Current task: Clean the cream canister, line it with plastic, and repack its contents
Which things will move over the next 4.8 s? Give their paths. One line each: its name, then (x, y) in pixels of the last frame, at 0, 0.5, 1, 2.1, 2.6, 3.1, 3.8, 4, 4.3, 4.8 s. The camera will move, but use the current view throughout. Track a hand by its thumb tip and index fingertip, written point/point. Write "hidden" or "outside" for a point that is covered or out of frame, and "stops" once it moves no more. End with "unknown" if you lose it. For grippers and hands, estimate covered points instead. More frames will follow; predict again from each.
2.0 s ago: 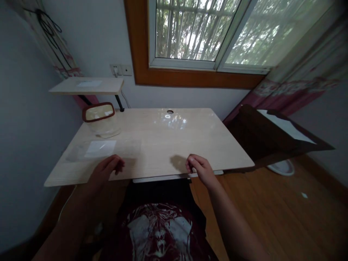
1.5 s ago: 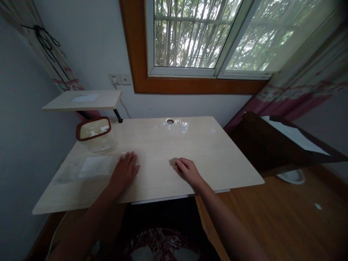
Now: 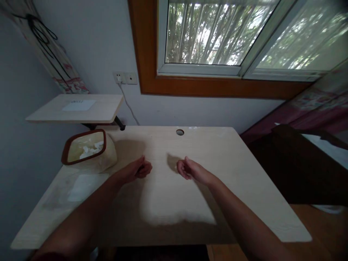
left hand: (144, 156)/(140, 172) (139, 176)/(134, 192) (141, 172)/(138, 187) (155, 174)/(150, 184) (156, 172)/(150, 184) (154, 166)/(152, 172) (108, 169)/(107, 168) (51, 163)/(51, 163) (55, 148)/(68, 146) (75, 144)/(87, 138)
right hand: (184, 158)/(181, 174) (189, 177)/(182, 197) (185, 168)/(186, 190) (172, 173)/(178, 191) (172, 173)/(177, 191) (196, 158)/(193, 163) (193, 161)/(190, 163) stops

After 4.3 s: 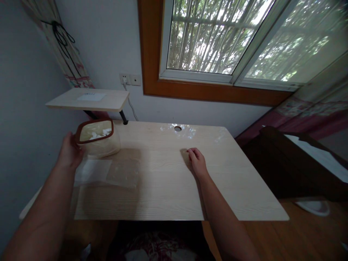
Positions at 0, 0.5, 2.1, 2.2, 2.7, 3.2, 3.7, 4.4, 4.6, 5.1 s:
cream canister: (99, 138) (102, 138) hidden (138, 140) (143, 140) (159, 140) (171, 144) stops
brown rim ring: (94, 131) (97, 130) hidden (138, 134) (142, 134) (158, 135) (171, 138) stops
clear plastic liner with paper scraps: (97, 133) (99, 133) hidden (138, 136) (143, 137) (158, 138) (171, 142) stops
left hand: (70, 132)/(80, 132) (87, 129)/(97, 126) unknown
right hand: (189, 150)/(187, 153) (189, 151)/(186, 153) (187, 151)/(185, 152) (186, 151)/(184, 152) (163, 156)/(164, 142) (165, 154)/(167, 142) (177, 159)/(177, 149) (176, 159)/(176, 150) (176, 159)/(176, 150) (192, 158)/(190, 149)

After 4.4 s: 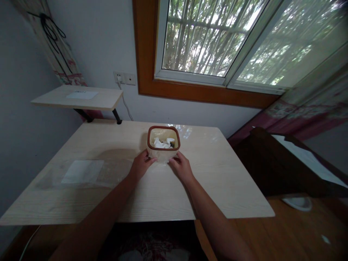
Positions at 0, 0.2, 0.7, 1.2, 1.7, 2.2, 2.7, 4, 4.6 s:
brown rim ring: (164, 138) (164, 138) (164, 138) (164, 138) (164, 138) (163, 138) (163, 138) (166, 127) (184, 128)
left hand: (156, 159)/(154, 154) (156, 159)/(154, 155) (155, 160)/(146, 148) (154, 159)/(146, 130) (157, 160)/(154, 138) unknown
right hand: (169, 159)/(170, 151) (169, 159)/(169, 150) (184, 158)/(183, 149) (188, 150)/(184, 147) (180, 151)/(177, 146) (166, 149)/(165, 146) (157, 151)/(159, 149) (168, 137)/(167, 138) (185, 139)/(183, 138)

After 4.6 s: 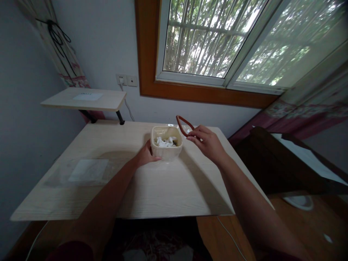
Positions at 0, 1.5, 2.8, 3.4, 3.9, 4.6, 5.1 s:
brown rim ring: (186, 127) (194, 150) stops
left hand: (160, 159)/(156, 138) (160, 159)/(156, 139) (151, 160)/(153, 142) (154, 145)/(149, 141) (154, 148)/(149, 141) (149, 136)/(147, 130) unknown
right hand: (188, 137)/(186, 137) (191, 160)/(189, 160) (185, 152)/(182, 149) (182, 146)/(182, 143) (179, 149)/(181, 145) (187, 142)/(188, 138) (184, 136)/(184, 137)

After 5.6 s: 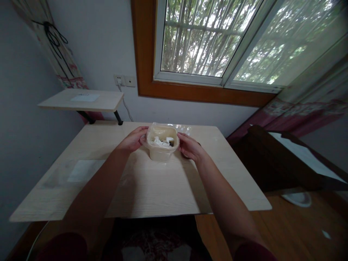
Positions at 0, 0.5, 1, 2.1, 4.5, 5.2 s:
right hand: (178, 134)/(176, 134) (178, 135)/(180, 130) (178, 133)/(179, 130) (175, 133)/(179, 125) (177, 130)/(177, 133) (175, 132)/(175, 134)

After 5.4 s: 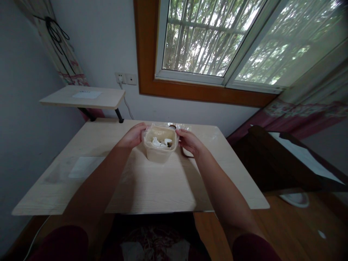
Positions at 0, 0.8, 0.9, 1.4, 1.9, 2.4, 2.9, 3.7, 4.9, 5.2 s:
left hand: (151, 127)/(146, 129) (152, 121)/(147, 125) (151, 121)/(147, 125) (148, 135)/(143, 129) (147, 141)/(144, 134) (147, 140)/(144, 136) (145, 137)/(142, 131) (142, 132)/(138, 128) (143, 130)/(146, 129) (156, 134)/(160, 123)
right hand: (175, 131)/(177, 133) (177, 126)/(181, 131) (178, 126)/(182, 130) (179, 134)/(184, 130) (178, 141)/(182, 135) (179, 141)/(182, 136) (183, 140)/(186, 133) (185, 134)/(188, 129) (185, 131)/(185, 129) (175, 128)/(175, 125)

